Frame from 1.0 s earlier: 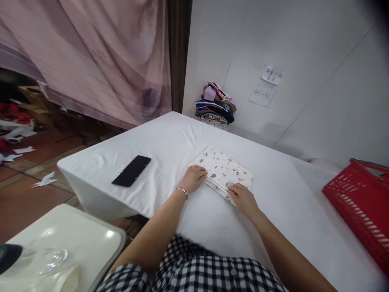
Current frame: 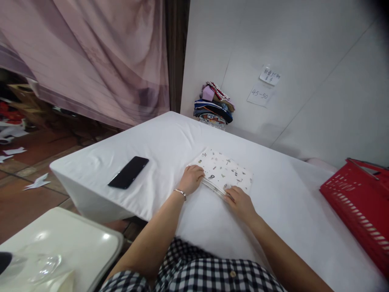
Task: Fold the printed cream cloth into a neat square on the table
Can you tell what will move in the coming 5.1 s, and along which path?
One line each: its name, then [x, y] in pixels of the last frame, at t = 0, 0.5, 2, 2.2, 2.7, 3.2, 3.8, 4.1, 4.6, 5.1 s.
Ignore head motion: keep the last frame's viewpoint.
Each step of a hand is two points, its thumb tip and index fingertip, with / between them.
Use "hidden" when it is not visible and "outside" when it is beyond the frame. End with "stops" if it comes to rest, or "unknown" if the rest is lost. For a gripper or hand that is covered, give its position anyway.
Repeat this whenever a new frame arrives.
printed cream cloth: [224, 174] [225, 174] [223, 177] [223, 177] [230, 184] [231, 184] [230, 183] [232, 159] [222, 177] [222, 184]
left hand: [203, 176]/[206, 177] [202, 177]/[205, 179] [197, 163]/[191, 160] [197, 165]/[191, 160] [210, 188]/[200, 176] [210, 167]/[200, 161] [210, 163]/[198, 159] [214, 141]/[205, 136] [195, 183]/[202, 184] [189, 189]/[200, 189]
right hand: [226, 195]/[224, 194] [228, 195]/[224, 196] [248, 189]/[251, 184] [242, 190]/[248, 182] [258, 190]/[260, 180] [249, 170]/[255, 167] [246, 167]/[245, 164] [259, 150]/[258, 143] [250, 190]/[247, 184] [258, 201]/[249, 193]

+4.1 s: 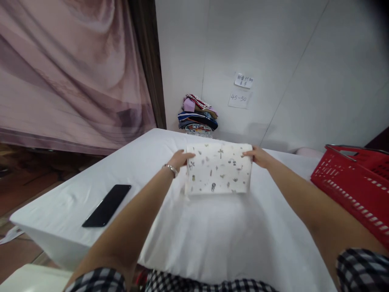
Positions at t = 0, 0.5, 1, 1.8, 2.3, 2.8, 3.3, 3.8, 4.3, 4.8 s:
printed cream cloth: [219, 169] [212, 189] [212, 198] [211, 196] [212, 197] [211, 197] stops
left hand: [196, 154]/[188, 150] [183, 203]/[191, 201] [176, 212]/[188, 208] [187, 177]/[184, 174] [188, 173]/[184, 173] [188, 173]/[185, 169] [192, 174]/[192, 172] [191, 173]/[190, 175] [191, 171]/[191, 169] [206, 181]/[200, 171]
right hand: [243, 154]/[241, 147] [243, 197]/[239, 191] [252, 208]/[241, 201] [222, 193]/[223, 182] unknown

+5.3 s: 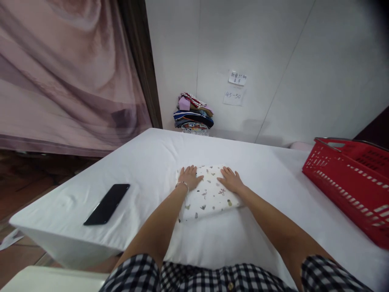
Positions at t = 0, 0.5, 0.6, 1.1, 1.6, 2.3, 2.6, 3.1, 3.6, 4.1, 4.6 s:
left hand: [202, 175]/[197, 167] [201, 193]/[195, 182] [199, 191]/[195, 182] [183, 201]/[179, 193] [184, 217]/[179, 217] [184, 218]/[180, 227] [183, 214]/[180, 222] [182, 206]/[180, 214] [182, 198]/[180, 205] [183, 187]/[179, 192] [180, 182]/[178, 185]
right hand: [219, 178]/[220, 171] [219, 179]/[221, 171] [220, 179]/[221, 171] [241, 196]/[241, 187] [241, 192]/[242, 184] [243, 194]/[244, 184] [242, 195]/[243, 185] stops

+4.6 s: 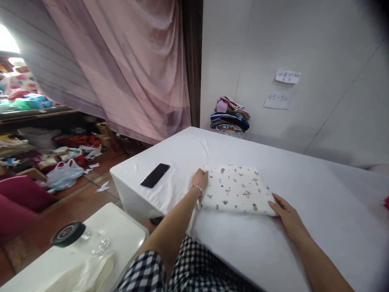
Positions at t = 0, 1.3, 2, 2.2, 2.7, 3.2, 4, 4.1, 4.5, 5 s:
printed cream cloth: [236, 189] [237, 189] [241, 190] [237, 187] [233, 188] [234, 188] [235, 189] [234, 189] [234, 183] [232, 181]
left hand: [207, 172]/[205, 175] [207, 205]/[202, 207] [219, 192]/[216, 182] [223, 196]/[218, 184] [222, 196]/[217, 183] [229, 179]/[223, 169] [212, 171]/[204, 169] [212, 172]/[203, 170] [215, 161]/[208, 155] [224, 184]/[221, 173]
right hand: [271, 201]/[272, 194] [272, 200]/[275, 193] [271, 201]/[274, 191] [272, 203]/[274, 192] [239, 183]/[241, 173] [241, 183]/[245, 175] [260, 178]/[265, 174] [258, 176]/[263, 175] [260, 176]/[264, 173] [261, 192]/[266, 188]

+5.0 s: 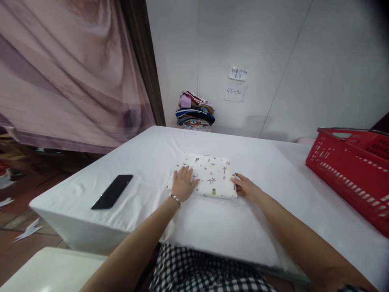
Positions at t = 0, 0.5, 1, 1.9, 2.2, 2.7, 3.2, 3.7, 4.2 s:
printed cream cloth: [205, 175] [201, 179] [200, 184] [204, 193] [207, 194] [206, 178] [206, 178] [201, 182] [199, 183]
left hand: [198, 180]/[194, 170] [214, 202]/[221, 186] [211, 212]/[221, 200] [171, 179]/[165, 181] [176, 170]/[174, 169] [183, 160]/[176, 158] [193, 192]/[181, 180] [182, 194]/[174, 182] [230, 202]/[228, 189]
right hand: [231, 178]/[235, 173] [230, 193]/[233, 180] [232, 174]/[234, 172] [217, 172]/[217, 165] [223, 174]/[222, 169] [225, 170]/[227, 167] [227, 178]/[230, 171] [224, 191]/[228, 180] [232, 187]/[232, 182]

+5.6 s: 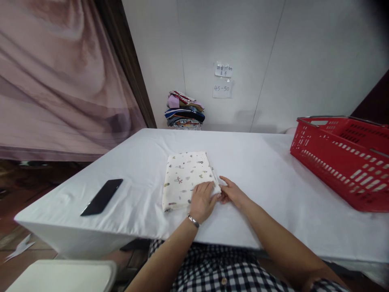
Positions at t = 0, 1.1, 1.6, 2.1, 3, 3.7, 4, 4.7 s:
left hand: [218, 195]/[216, 183] [172, 192]/[168, 186] [167, 174]/[164, 171] [168, 175]/[167, 172] [169, 177]/[168, 173] stops
right hand: [219, 185]/[220, 177] [215, 187]/[219, 193] [206, 173]/[208, 176] unknown

